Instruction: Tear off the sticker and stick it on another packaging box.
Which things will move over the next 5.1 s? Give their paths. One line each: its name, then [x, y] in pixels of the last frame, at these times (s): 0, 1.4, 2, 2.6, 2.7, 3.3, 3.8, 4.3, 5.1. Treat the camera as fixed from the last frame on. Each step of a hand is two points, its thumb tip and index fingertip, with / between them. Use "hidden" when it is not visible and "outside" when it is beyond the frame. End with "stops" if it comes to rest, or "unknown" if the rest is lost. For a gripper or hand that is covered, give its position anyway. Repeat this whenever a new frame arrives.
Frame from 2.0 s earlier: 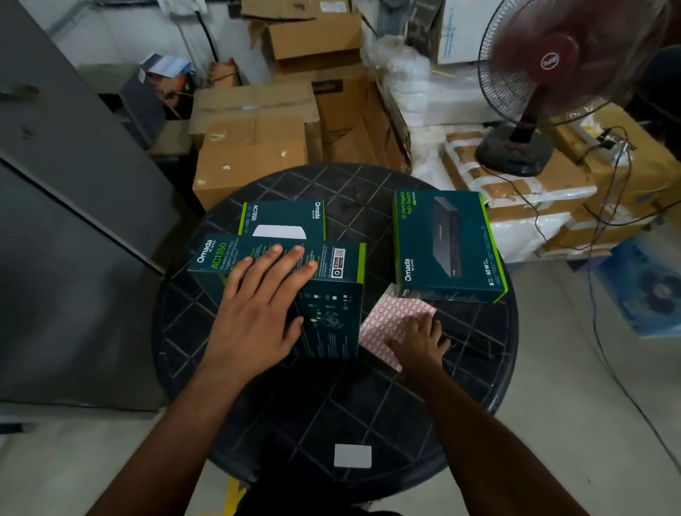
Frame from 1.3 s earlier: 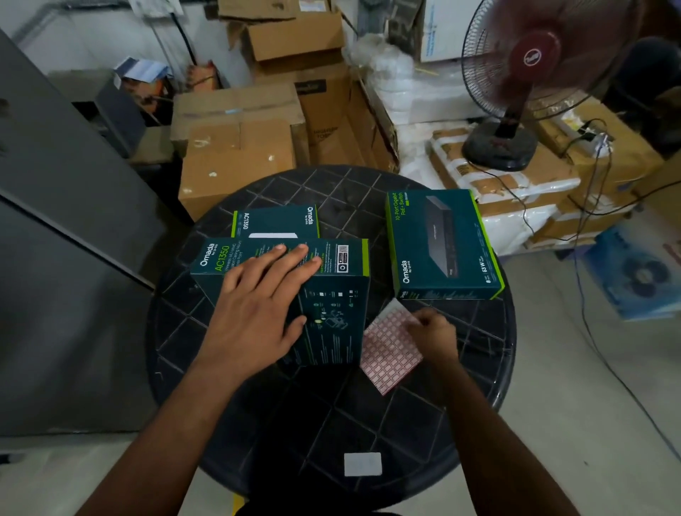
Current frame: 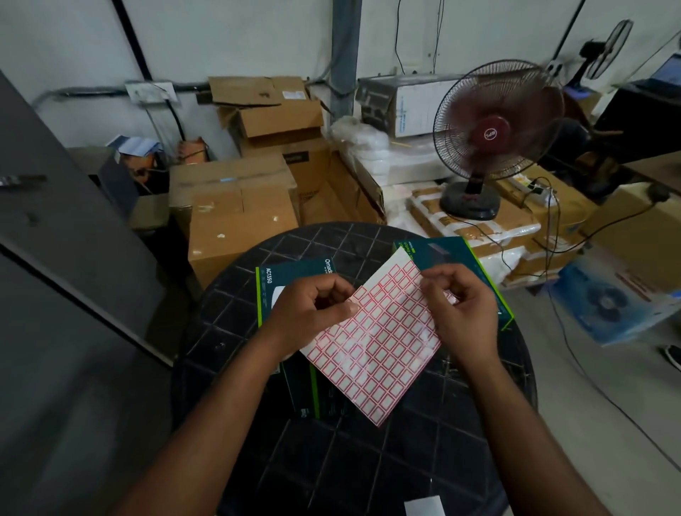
teal Omada AC1350 box: [325, 383] [325, 383] [325, 383] [325, 383] [325, 383] [389, 359] [398, 341] [384, 333] [337, 365]
sheet of red-bordered stickers: [378, 335] [371, 353] [377, 341] [385, 345] [423, 374] [444, 401] [428, 369] [430, 354] [429, 369]
left hand: [356, 305]/[356, 303] [360, 311]/[365, 304] [358, 311]/[366, 304] [357, 288]/[365, 280] [375, 309]/[372, 268] [405, 355]/[391, 294] [402, 339]/[387, 281] [385, 337]/[380, 286] [321, 342]/[324, 320]
right hand: [429, 278]/[425, 274] [372, 298]/[373, 283] [364, 306]/[373, 312] [420, 299]/[426, 321] [436, 315]/[453, 337] [437, 371]/[440, 370] [430, 382]/[421, 362] [426, 335]/[427, 337] [361, 341]/[368, 344]

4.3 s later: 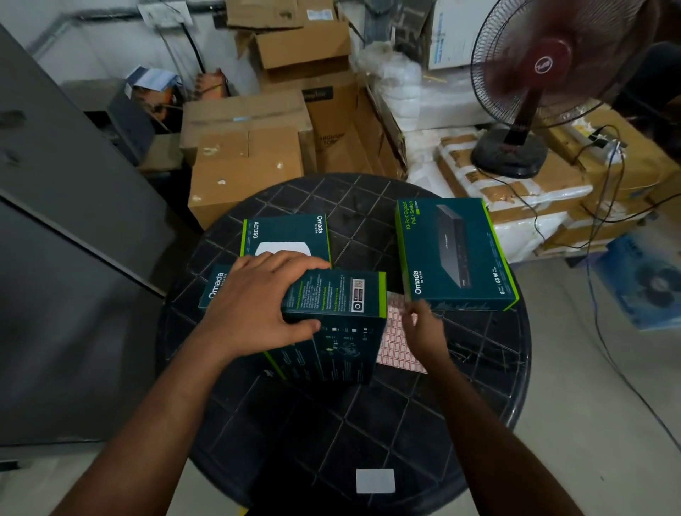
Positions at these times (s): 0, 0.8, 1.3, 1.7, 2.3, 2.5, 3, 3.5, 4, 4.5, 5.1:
teal Omada AC1350 box: [309, 322] [241, 355] [242, 365] [239, 371] [261, 357] [273, 358] [275, 347] [274, 329] [278, 326] [290, 324] [327, 394]
small red-bordered sticker: hidden [290, 325] [294, 320] [296, 316] [300, 311] [302, 315] [297, 310] [301, 291] [301, 291] [301, 294] [327, 427]
left hand: [321, 322]/[327, 262] [245, 323]/[253, 298] [276, 326]/[279, 300] [277, 332]/[280, 306] [292, 320]/[282, 302] [292, 322]/[279, 311] [288, 313]/[283, 292] [229, 303]/[228, 284] [227, 293]/[225, 283] [226, 303]/[212, 258] [260, 347]/[256, 349]
right hand: [406, 311]/[406, 314] [285, 327]/[292, 331] [306, 321]/[301, 311] [310, 324]/[297, 309] [289, 314]/[303, 291] [295, 313]/[307, 295] [296, 309]/[296, 304] [333, 306]/[338, 286] [360, 300]/[364, 289] [383, 304]/[385, 291] [391, 353]/[393, 364]

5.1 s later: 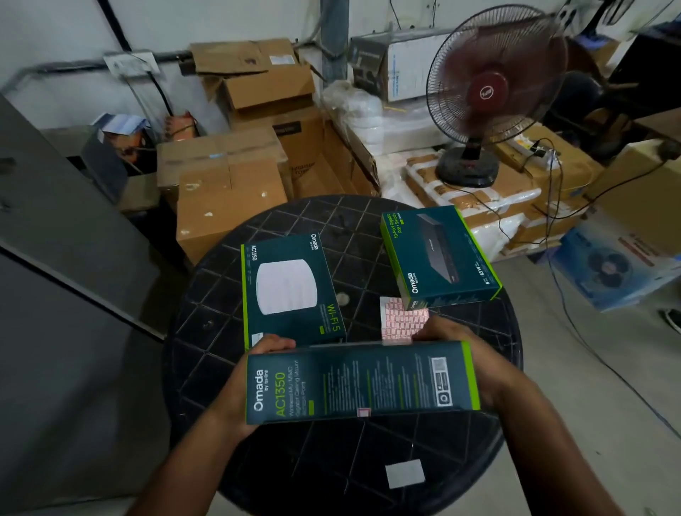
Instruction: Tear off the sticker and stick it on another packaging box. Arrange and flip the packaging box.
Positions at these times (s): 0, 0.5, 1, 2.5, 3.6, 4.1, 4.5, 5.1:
teal Omada AC1350 box: [360, 381] [404, 312] [445, 242] stops
teal Omada AC1350 box: [289, 291] [289, 291] [289, 291] [284, 290] [281, 323] [281, 327] [274, 326] [287, 321]
left hand: [291, 348]/[288, 350] [358, 314]/[354, 296] [416, 264]/[411, 244] [253, 354]/[238, 318] [228, 293]/[221, 267] [215, 300]/[216, 284] [212, 300]/[217, 291] [269, 306]/[244, 279]
right hand: [411, 334]/[412, 346] [468, 296]/[473, 282] [497, 265]/[499, 257] [306, 355]/[330, 303] [283, 295]/[276, 261] [220, 291]/[219, 287] [313, 292]/[308, 275] [350, 283]/[348, 272]

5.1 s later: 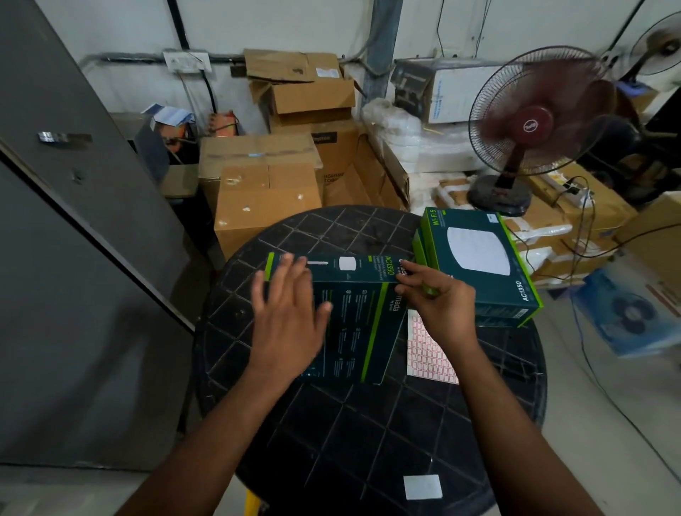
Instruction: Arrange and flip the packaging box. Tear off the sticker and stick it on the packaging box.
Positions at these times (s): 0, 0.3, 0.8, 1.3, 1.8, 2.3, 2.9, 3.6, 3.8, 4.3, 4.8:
teal Omada AC1350 box: [338, 317] [333, 312] [340, 310] [345, 309] [348, 310] [324, 332] stops
sheet of red-bordered stickers: [429, 351] [429, 351] [435, 359] [436, 360] [459, 313] [450, 261] [404, 279] [378, 297] stops
left hand: [325, 300]/[304, 272] [390, 334]/[383, 269] [379, 334]/[378, 271] [397, 311]/[378, 275] [381, 274]/[382, 265] [374, 249]/[382, 258] [363, 270]/[370, 260] [363, 275]/[375, 268] stops
right hand: [402, 289]/[401, 278] [411, 302]/[409, 272] [427, 400]/[432, 377] [433, 387]/[466, 379] [450, 332]/[452, 322] [423, 309]/[429, 290] [418, 297]/[461, 275] [373, 275]/[375, 265] [377, 274]/[377, 268] stops

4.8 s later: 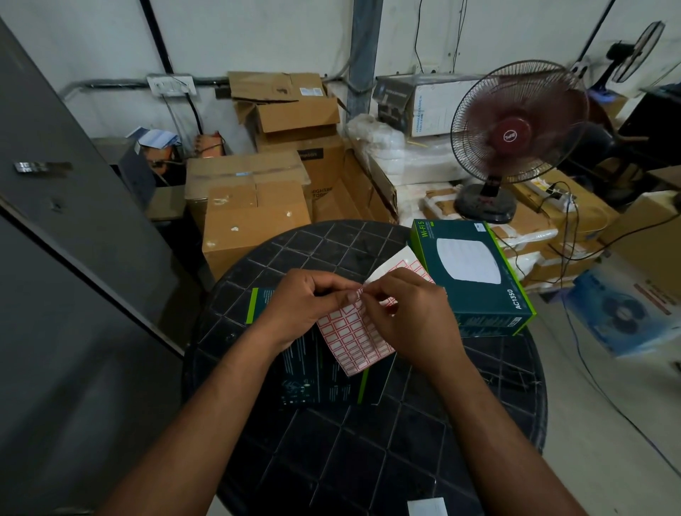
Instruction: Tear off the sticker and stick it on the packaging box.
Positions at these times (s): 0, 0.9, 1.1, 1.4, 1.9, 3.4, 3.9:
teal Omada AC1350 box: [314, 360] [314, 360] [314, 360] [314, 360] [314, 360] [333, 340] [330, 338]
sheet of red-bordered stickers: [368, 317] [361, 327] [360, 327] [361, 322] [362, 323] [429, 412] [432, 369]
left hand: [353, 295]/[360, 288] [355, 293]/[363, 289] [354, 289]/[361, 288] [353, 288]/[359, 290] [352, 284]/[358, 288] [376, 348]/[385, 289] [374, 352]/[384, 291]
right hand: [365, 296]/[367, 292] [367, 287]/[373, 293] [366, 286]/[374, 292] [370, 281]/[374, 287] [377, 277]/[376, 283] [420, 418]/[420, 397] [423, 371]/[427, 357]

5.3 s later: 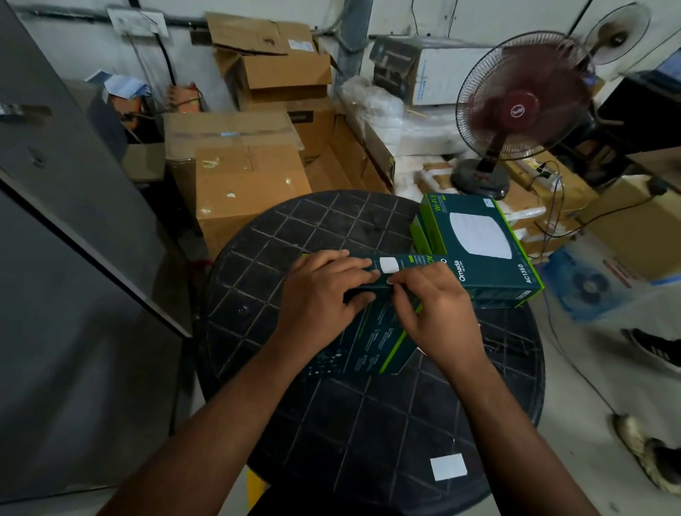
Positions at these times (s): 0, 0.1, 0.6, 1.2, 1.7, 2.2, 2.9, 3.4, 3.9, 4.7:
teal Omada AC1350 box: [362, 322] [360, 322] [360, 320] [364, 321] [377, 323] [382, 321] [391, 316] [388, 313] [382, 319] [388, 324]
sheet of red-bordered stickers: [536, 343] [551, 345] stops
left hand: [374, 294]/[373, 273] [373, 292]/[372, 270] [371, 291]/[371, 269] [369, 297]/[370, 273] [375, 294]/[372, 273] [361, 294]/[359, 284] [340, 297]/[329, 286] [329, 279]/[324, 270] [324, 283]/[323, 272] [424, 322]/[427, 257]
right hand: [400, 284]/[398, 279] [399, 283]/[396, 279] [397, 285]/[390, 280] [387, 287]/[391, 283] [387, 286]/[387, 278] [407, 292]/[405, 283] [444, 291]/[441, 279] [446, 292]/[452, 273] [446, 276]/[446, 273] [425, 319]/[449, 274]

